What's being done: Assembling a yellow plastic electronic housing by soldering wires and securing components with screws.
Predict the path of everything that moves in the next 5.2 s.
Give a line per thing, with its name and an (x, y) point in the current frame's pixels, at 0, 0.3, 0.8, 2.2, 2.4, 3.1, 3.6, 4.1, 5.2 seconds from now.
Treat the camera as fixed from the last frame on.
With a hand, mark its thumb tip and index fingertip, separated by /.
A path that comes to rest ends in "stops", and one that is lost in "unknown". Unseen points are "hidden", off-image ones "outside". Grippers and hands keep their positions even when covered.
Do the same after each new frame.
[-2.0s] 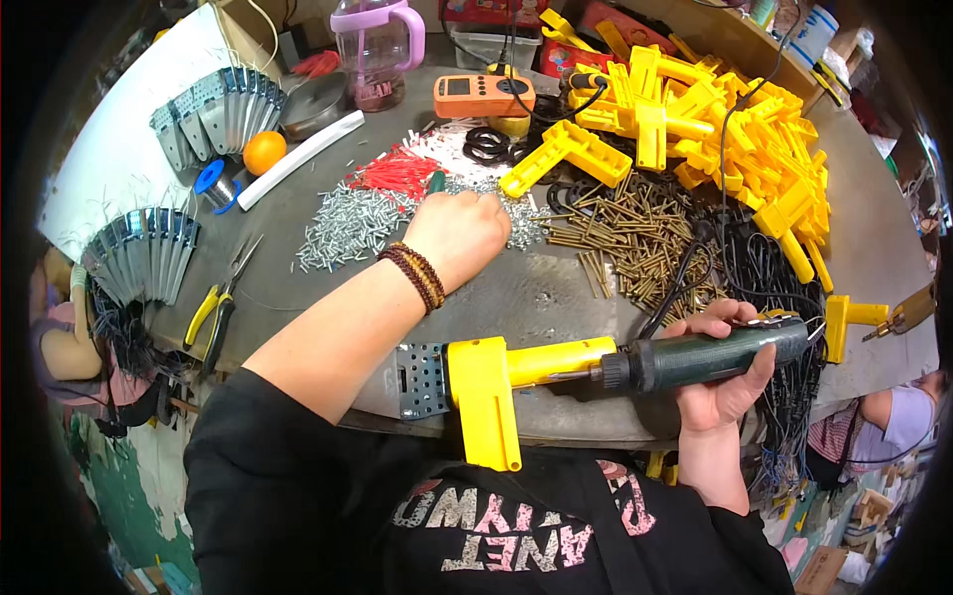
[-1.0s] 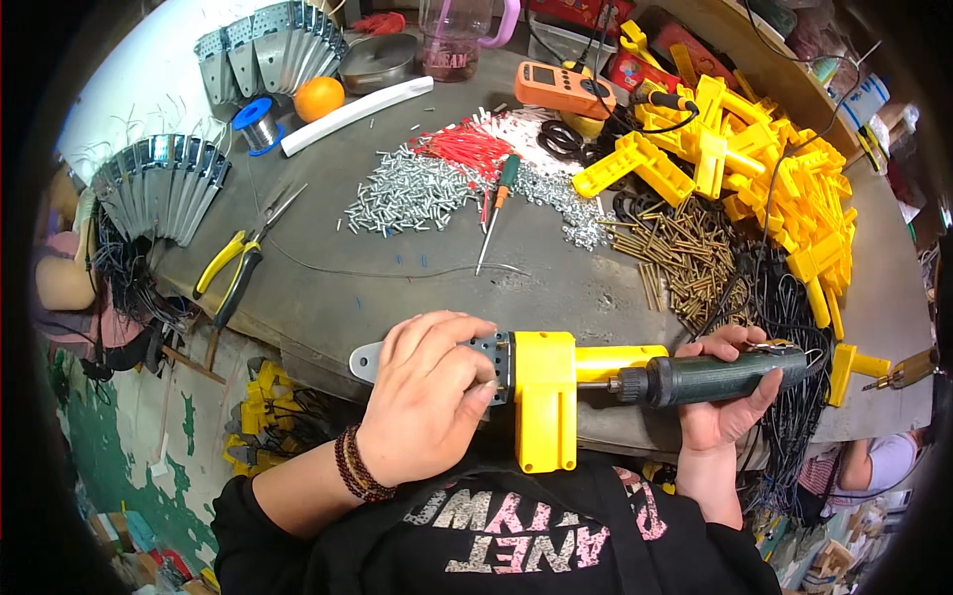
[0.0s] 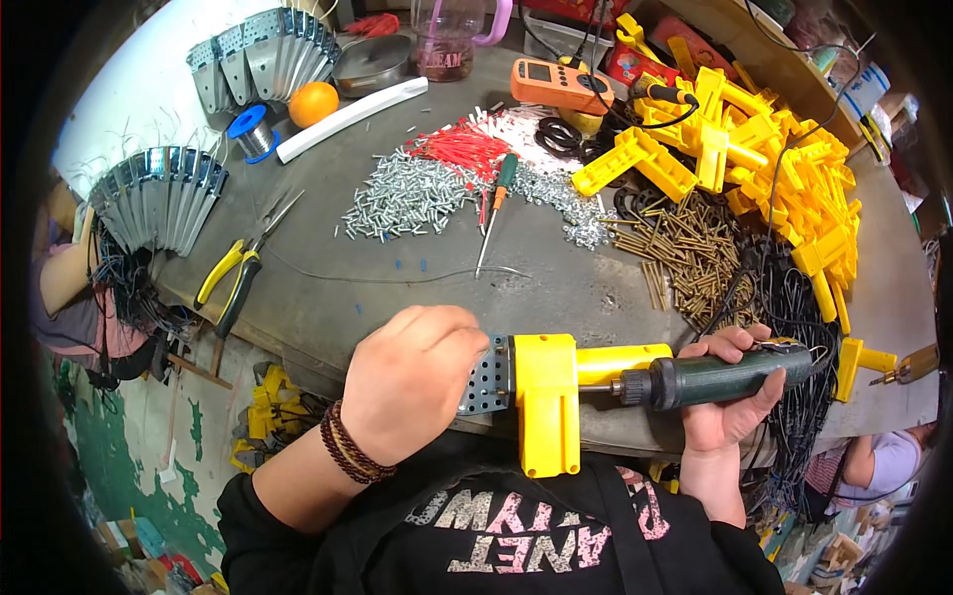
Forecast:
dark green electric screwdriver: (716, 378) (714, 379) (713, 378) (713, 382) (796, 386) (813, 316) stops
white sheet of round green stickers: (351, 115) (351, 115) (351, 115) (351, 115) (351, 115) (469, 175) (490, 299) (478, 334) (531, 433)
left hand: (465, 360)/(474, 340) (472, 368)/(478, 354) (487, 403)/(477, 389) (495, 396)/(482, 393) (469, 376)/(462, 355) (349, 181)/(358, 157) (358, 251)/(368, 237) (314, 305)/(386, 287) (386, 417)/(382, 414)
right hand: (784, 380)/(769, 331) (783, 380)/(767, 330) (782, 380)/(766, 334) (787, 398)/(771, 342) (861, 381)/(839, 329) (680, 298)/(701, 234) (633, 350)/(644, 301) (628, 363)/(633, 339) (649, 423)/(642, 406)

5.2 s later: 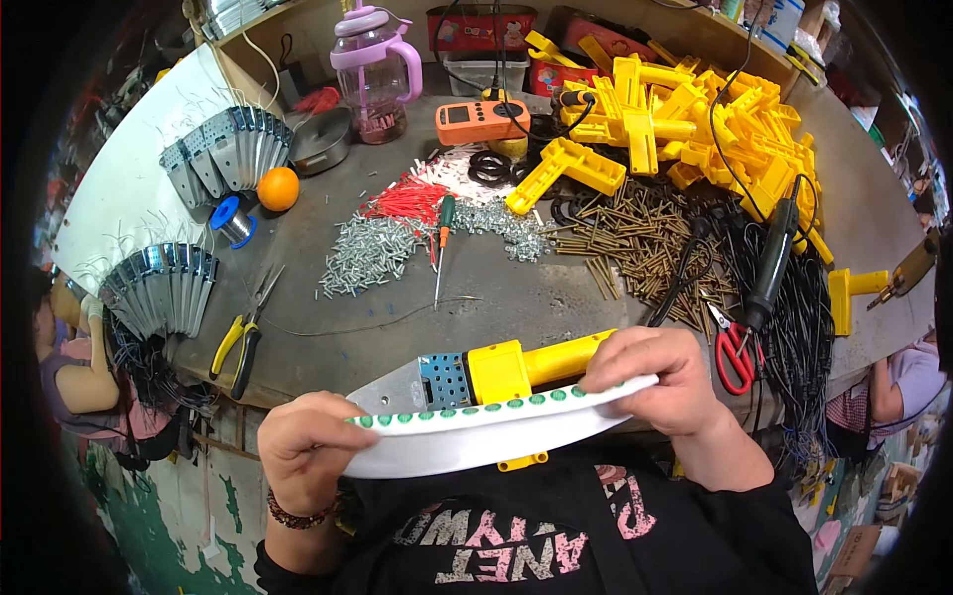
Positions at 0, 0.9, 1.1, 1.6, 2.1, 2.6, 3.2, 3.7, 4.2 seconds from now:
white sheet of round green stickers: (491, 430) (413, 408) (409, 414) (412, 416) (409, 423) (432, 398) (428, 395) (453, 402) (469, 386)
left hand: (366, 433)/(362, 430) (470, 413)/(472, 389) (458, 412)/(452, 394) (462, 414)/(452, 410) (489, 434)/(481, 424) (466, 418)/(420, 368) (458, 428)/(444, 421) (386, 373)/(362, 377) (368, 326)/(326, 280)
right hand: (602, 403)/(585, 388) (539, 436)/(536, 423) (525, 429)/(531, 395) (539, 414)/(534, 405) (519, 439)/(520, 429) (513, 436)/(517, 429) (494, 448)/(509, 438) (499, 445)/(517, 438) (508, 433)/(525, 423)

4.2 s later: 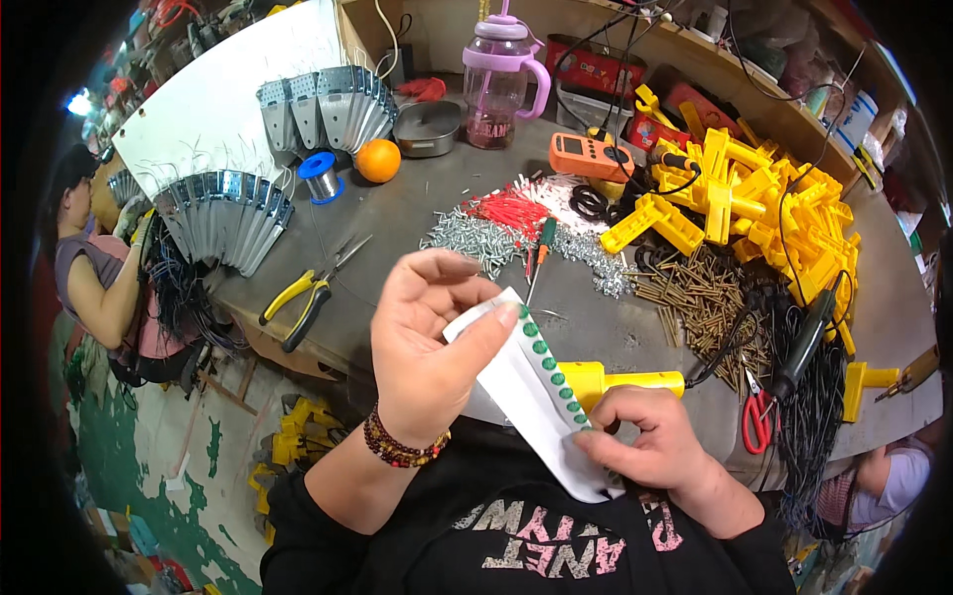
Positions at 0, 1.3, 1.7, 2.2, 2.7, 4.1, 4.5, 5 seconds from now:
assembled yellow heating tool with metal plate and cord: (584, 384) (578, 394) (572, 395) (589, 394) (518, 346) (414, 299) (339, 445) (310, 493)
white sheet of round green stickers: (536, 394) (434, 230) stops
left hand: (500, 314)/(466, 260) (566, 387)/(559, 339) (530, 422)/(547, 353) (518, 400)/(556, 378) (475, 370)/(489, 335) (427, 414)/(379, 326) (378, 513)/(294, 366) (166, 463)/(185, 483)
right hand: (582, 439)/(597, 433) (590, 485)/(593, 481) (723, 375)/(719, 346) (769, 319)/(764, 291) (749, 253)/(745, 241) (602, 143)/(599, 132) (529, 255)/(512, 227) (714, 276)/(718, 265)

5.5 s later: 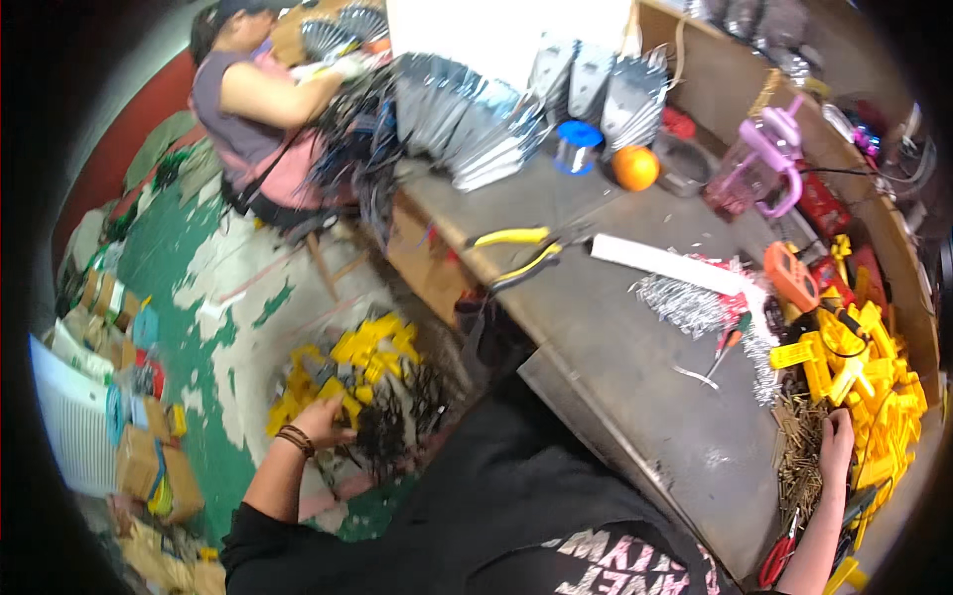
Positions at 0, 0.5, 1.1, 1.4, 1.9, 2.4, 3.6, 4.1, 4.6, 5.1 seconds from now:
gray metal heating plate with white wires: hidden hidden (649, 429) (652, 429) (682, 443) (679, 445) (681, 457) stops
yellow plastic handle housing: hidden hidden hidden hidden hidden hidden (859, 445) (746, 419) (741, 406) (752, 458)
black plastic spacer ring: hidden hidden hidden hidden (747, 485) (703, 473) hidden hidden hidden hidden
long brass screws: hidden hidden hidden hidden hidden hidden hidden hidden (785, 450) (793, 482)
left hand: (348, 415)/(347, 386) (480, 138)/(463, 132) (676, 479)/(700, 448) (679, 488)/(695, 470) (709, 491)/(719, 483) (696, 498)/(727, 467) (796, 475)/(825, 427) (745, 431)/(746, 379) (712, 418)/(723, 377) (737, 487)/(746, 441)
right hand: (830, 425)/(834, 425) (821, 473)/(829, 462) (824, 419)/(830, 415) (829, 422)/(833, 420) (740, 523)/(746, 505) (822, 477)/(824, 459) (880, 446)/(893, 416) (768, 440)/(775, 444) (784, 447)/(787, 447) (794, 496)/(801, 482)

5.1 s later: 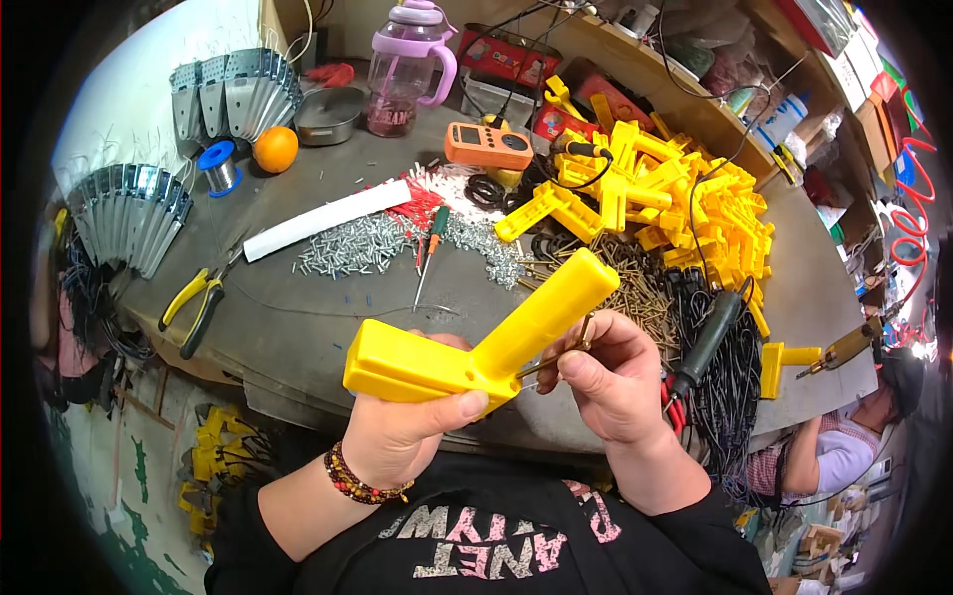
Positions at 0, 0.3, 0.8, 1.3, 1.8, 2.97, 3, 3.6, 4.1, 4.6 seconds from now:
dark green electric screwdriver: (709, 339) (709, 339) (709, 339) (709, 339) (709, 339) (709, 339) (709, 339) (709, 345) (721, 383) (662, 398)
yellow plastic handle housing: (474, 361) (477, 367) (460, 366) (477, 395) (469, 375) (525, 382) stops
long brass screws: (563, 354) (562, 366) (542, 381) (532, 403) (526, 379) hidden hidden hidden hidden hidden
left hand: (475, 403)/(455, 347) (489, 413)/(464, 362) (467, 413)/(437, 359) (500, 429)/(477, 397) (491, 415)/(473, 380) (489, 430)/(490, 364) (489, 432)/(490, 364) (526, 432)/(528, 376) (525, 421)/(526, 371) (530, 421)/(531, 371)
right hand: (575, 368)/(577, 346) (555, 380)/(566, 360) (541, 394)/(546, 366) (524, 418)/(531, 373) (543, 391)/(534, 359) (572, 416)/(559, 377) (570, 417)/(557, 378) (708, 335)/(737, 316) (763, 379)/(751, 334) (706, 391)/(700, 359)

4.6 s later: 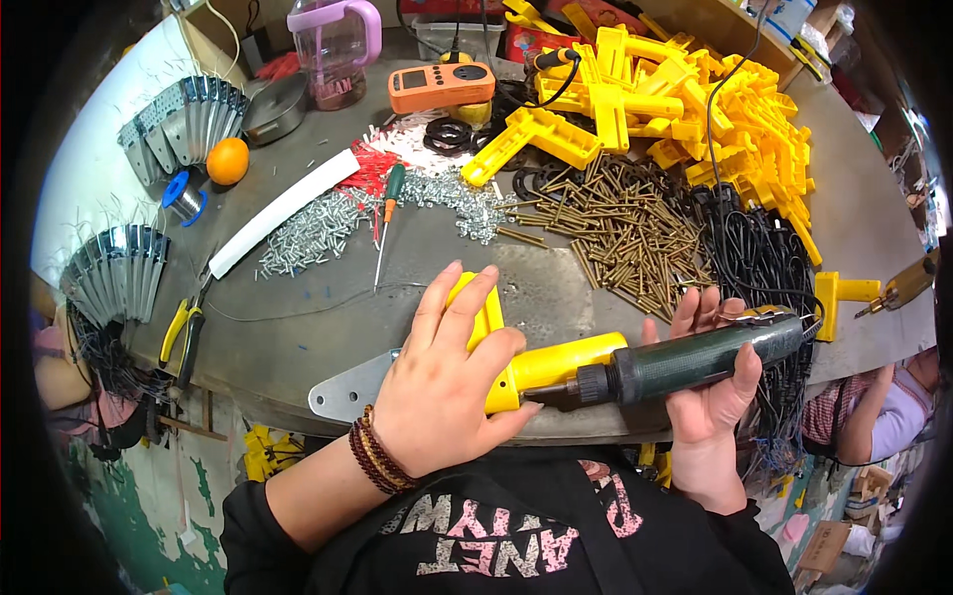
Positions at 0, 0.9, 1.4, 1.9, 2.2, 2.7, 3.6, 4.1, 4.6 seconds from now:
dark green electric screwdriver: (694, 361) (683, 369) (679, 359) (678, 360) (674, 360) (678, 367) (670, 375) (679, 372) (679, 373)
gray metal heating plate with white wires: (390, 384) (386, 383) (391, 389) (391, 389) (369, 396) (380, 395) (389, 382) stops
yellow and black needle-nose pliers: (189, 315) (189, 315) (189, 315) (189, 315) (189, 315) (189, 315) (189, 315) (189, 315) (173, 291)
left hand: (524, 405)/(514, 346) (521, 406)/(516, 346) (410, 209)/(406, 205) (399, 330)/(398, 321) (426, 415)/(420, 405) (437, 414)/(428, 405) (445, 414)/(431, 409) (208, 356)/(185, 345) (146, 287)/(137, 286)
right hand: (749, 355)/(740, 307) (752, 368)/(725, 322) (733, 363)/(705, 301) (734, 365)/(713, 316) (735, 363)/(716, 301) (734, 376)/(721, 321) (728, 392)/(719, 340) (736, 381)/(724, 311) (734, 376)/(723, 311)

